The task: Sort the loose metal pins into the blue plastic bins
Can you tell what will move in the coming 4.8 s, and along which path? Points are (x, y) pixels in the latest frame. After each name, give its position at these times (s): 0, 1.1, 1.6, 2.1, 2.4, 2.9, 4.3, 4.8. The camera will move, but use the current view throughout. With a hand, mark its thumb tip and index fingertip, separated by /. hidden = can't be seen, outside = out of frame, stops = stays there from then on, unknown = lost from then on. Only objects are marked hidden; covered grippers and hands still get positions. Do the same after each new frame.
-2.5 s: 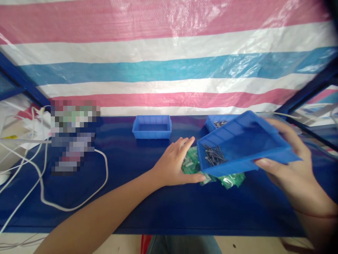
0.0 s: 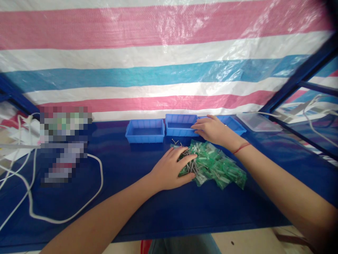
blue plastic bin: (232, 126) (232, 126) (232, 126) (222, 124) (244, 123) (215, 135) (212, 143) (217, 141)
left hand: (195, 179)/(197, 157) (165, 138)/(165, 134) (166, 139)/(165, 131) (183, 155)/(187, 147) (188, 164)/(187, 144) (191, 173)/(177, 133) (190, 169)/(188, 150) (192, 174)/(193, 151)
right hand: (196, 131)/(192, 131) (206, 135)/(194, 133) (208, 132)/(203, 123) (239, 123)/(240, 125) (268, 113)/(273, 116) (236, 113)/(239, 113) (218, 119)/(217, 117) (220, 118)/(219, 116)

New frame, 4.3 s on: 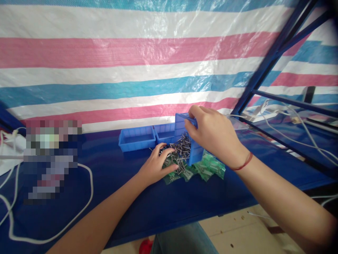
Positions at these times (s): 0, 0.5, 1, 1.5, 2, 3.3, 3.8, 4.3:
blue plastic bin: (188, 139) (192, 138) (200, 133) (202, 126) (214, 95) (199, 126) stops
right hand: (191, 121)/(191, 120) (193, 120)/(193, 119) (200, 116)/(199, 115) (201, 114)/(200, 113) (239, 86)/(242, 85) (215, 123)/(215, 127) (206, 132)/(201, 136) (206, 155)/(196, 140)

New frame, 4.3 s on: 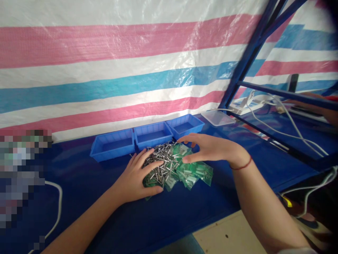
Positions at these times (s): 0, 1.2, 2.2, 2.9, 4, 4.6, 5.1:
small green bag of pins: hidden hidden (146, 139) (141, 138) (146, 142) (147, 144) (117, 147)
left hand: (161, 191)/(162, 163) (161, 186)/(158, 155) (144, 148)/(143, 153) (139, 147)/(139, 151) (137, 147)/(141, 149) (138, 149)/(136, 139) (109, 140)/(110, 139)
right hand: (186, 163)/(177, 144) (187, 146)/(183, 144) outside/(176, 241) unknown

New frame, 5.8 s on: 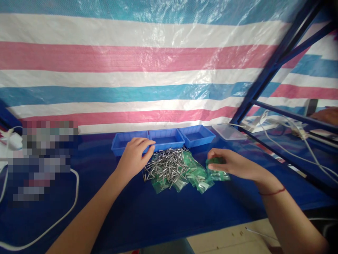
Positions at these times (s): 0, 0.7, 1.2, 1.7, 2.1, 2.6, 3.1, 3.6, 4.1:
small green bag of pins: (218, 169) (164, 144) (167, 148) (163, 148) (128, 133) (127, 139) (125, 145) stops
small green bag of pins: (201, 181) (201, 181) (201, 181) (201, 181) (201, 181) (201, 181) (164, 150) (163, 145) (162, 143)
left hand: (154, 148)/(156, 146) (158, 151)/(154, 160) (156, 147)/(162, 148) (153, 148)/(155, 144) (121, 135)/(120, 132) (138, 142)/(139, 138) (164, 161)/(162, 167) (155, 150)/(154, 159) (155, 148)/(156, 149)
right hand: (204, 163)/(210, 162) (173, 143)/(172, 147) (179, 143)/(174, 146) (177, 152)/(175, 147) (203, 175)/(200, 170) (201, 174)/(205, 172) (173, 145)/(175, 146) (171, 143)/(173, 147) (173, 142)/(172, 145)

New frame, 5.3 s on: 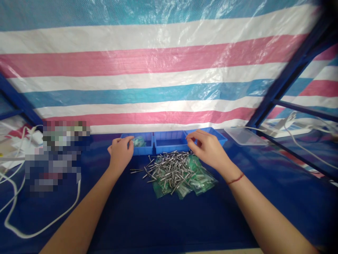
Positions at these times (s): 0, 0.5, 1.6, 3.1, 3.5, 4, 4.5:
small green bag of pins: (194, 164) (195, 165) (170, 152) (166, 149) (133, 137) (132, 141) (132, 144)
left hand: (131, 141)/(133, 137) (155, 152)/(158, 148) (168, 160)/(167, 163) (158, 152)/(160, 145) (130, 137)/(129, 133) (152, 150)/(154, 148) (162, 158)/(166, 157)
right hand: (190, 141)/(186, 143) (194, 158)/(199, 163) (176, 148)/(176, 144) (176, 151)/(174, 143) (184, 158)/(184, 160) (195, 154)/(198, 159) (191, 159)/(192, 161)

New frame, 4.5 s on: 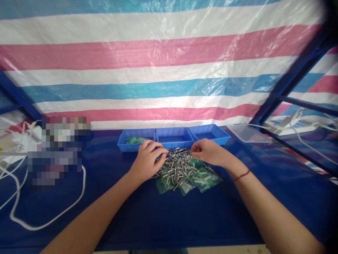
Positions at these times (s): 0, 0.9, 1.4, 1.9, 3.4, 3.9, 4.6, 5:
small green bag of pins: (196, 162) (190, 150) (173, 159) (169, 151) (140, 129) hidden hidden hidden
small green bag of pins: hidden hidden hidden hidden (196, 159) (196, 159) (196, 158) (185, 145)
left hand: (165, 155)/(168, 153) (169, 157)/(173, 156) (167, 155)/(169, 151) (161, 148)/(161, 154) (136, 133)/(137, 130) (147, 141)/(148, 140) (148, 140)/(148, 136) (170, 156)/(170, 151)
right hand: (194, 155)/(195, 158) (197, 145)/(200, 150) (180, 154)/(184, 160) (178, 148)/(180, 155) (188, 139)/(188, 134) (198, 142)/(195, 144) (201, 151)/(201, 155) (193, 140)/(195, 143)

